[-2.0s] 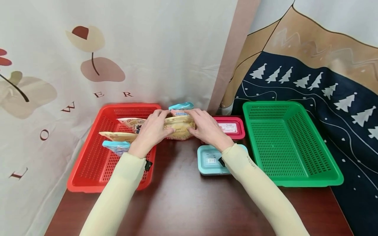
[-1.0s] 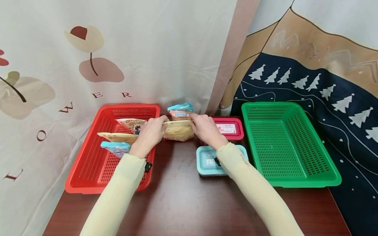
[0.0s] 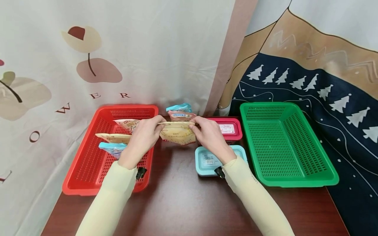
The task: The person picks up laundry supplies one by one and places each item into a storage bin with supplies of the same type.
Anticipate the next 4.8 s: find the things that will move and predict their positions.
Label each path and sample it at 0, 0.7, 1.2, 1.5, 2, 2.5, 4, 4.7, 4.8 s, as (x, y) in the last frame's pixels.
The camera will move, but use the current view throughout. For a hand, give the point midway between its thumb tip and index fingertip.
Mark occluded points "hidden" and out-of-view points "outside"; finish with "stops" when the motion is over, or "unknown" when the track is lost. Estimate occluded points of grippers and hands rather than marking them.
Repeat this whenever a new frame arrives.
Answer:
yellow laundry pod pouch: (177, 132) (172, 138) (166, 141) (161, 143) (153, 147) (137, 153) (115, 162) (117, 161) (118, 161)
left hand: (159, 124) (152, 128) (144, 132) (140, 135) (128, 140) (112, 148) (89, 157) (96, 157) (97, 157)
right hand: (184, 125) (181, 129) (176, 133) (171, 136) (161, 140) (147, 147) (116, 158) (120, 157) (121, 157)

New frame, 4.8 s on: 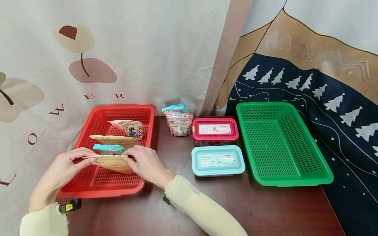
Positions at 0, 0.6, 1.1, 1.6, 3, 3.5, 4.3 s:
left hand: (91, 159) (92, 160) (94, 147) (134, 147) (169, 116) (166, 114) (162, 117)
right hand: (117, 159) (121, 160) (149, 150) (182, 140) (189, 114) (181, 115) (178, 119)

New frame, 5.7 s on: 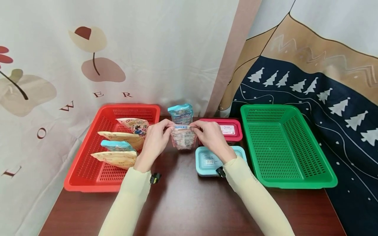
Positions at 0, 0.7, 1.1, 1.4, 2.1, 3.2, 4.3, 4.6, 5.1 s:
pink laundry pod pouch: (183, 137) (178, 140) (172, 142) (165, 146) (146, 154) (112, 168) (118, 171) (123, 170) (139, 172)
left hand: (169, 126) (160, 130) (152, 133) (145, 135) (118, 146) (85, 163) (99, 167) (99, 162) (110, 150)
right hand: (185, 128) (179, 131) (173, 134) (166, 138) (147, 146) (109, 164) (120, 172) (125, 171) (148, 162)

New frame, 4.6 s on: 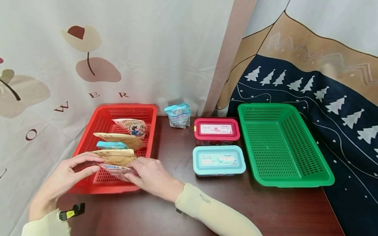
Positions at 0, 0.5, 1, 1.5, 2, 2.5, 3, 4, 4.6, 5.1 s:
pink laundry pod pouch: (116, 172) (126, 174) stops
blue laundry pod pouch: (178, 115) (178, 115) (178, 115) (178, 115) (178, 115) (181, 115) (178, 118) (161, 113) (138, 108) (123, 103)
left hand: (95, 164) (105, 151) (148, 134) (167, 114) (169, 107) (171, 110) (170, 107) (153, 103) (130, 98) (114, 95)
right hand: (121, 173) (144, 163) (182, 151) (196, 151) (200, 148) (200, 148) (202, 149) (172, 163) (134, 186) unknown

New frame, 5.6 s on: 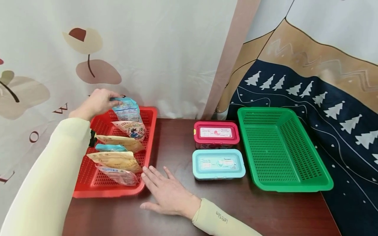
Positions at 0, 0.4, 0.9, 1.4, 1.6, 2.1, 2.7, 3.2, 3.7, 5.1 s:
left hand: (115, 102) (118, 112) (119, 112) (120, 107) (123, 104) (147, 108) (168, 136) (181, 148) (186, 153) (189, 157)

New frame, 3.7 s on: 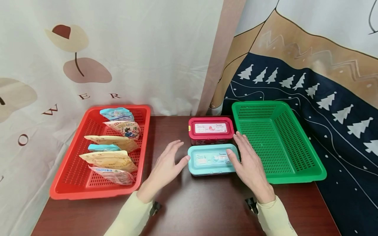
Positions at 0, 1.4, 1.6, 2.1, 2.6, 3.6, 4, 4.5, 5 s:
light blue lidded box: (214, 159) (212, 159) (209, 158) (203, 159) stops
left hand: (181, 150) (184, 154) (181, 154) (174, 155) (173, 155) stops
right hand: (225, 143) (221, 147) (217, 150) (212, 152) (218, 150) (218, 155) stops

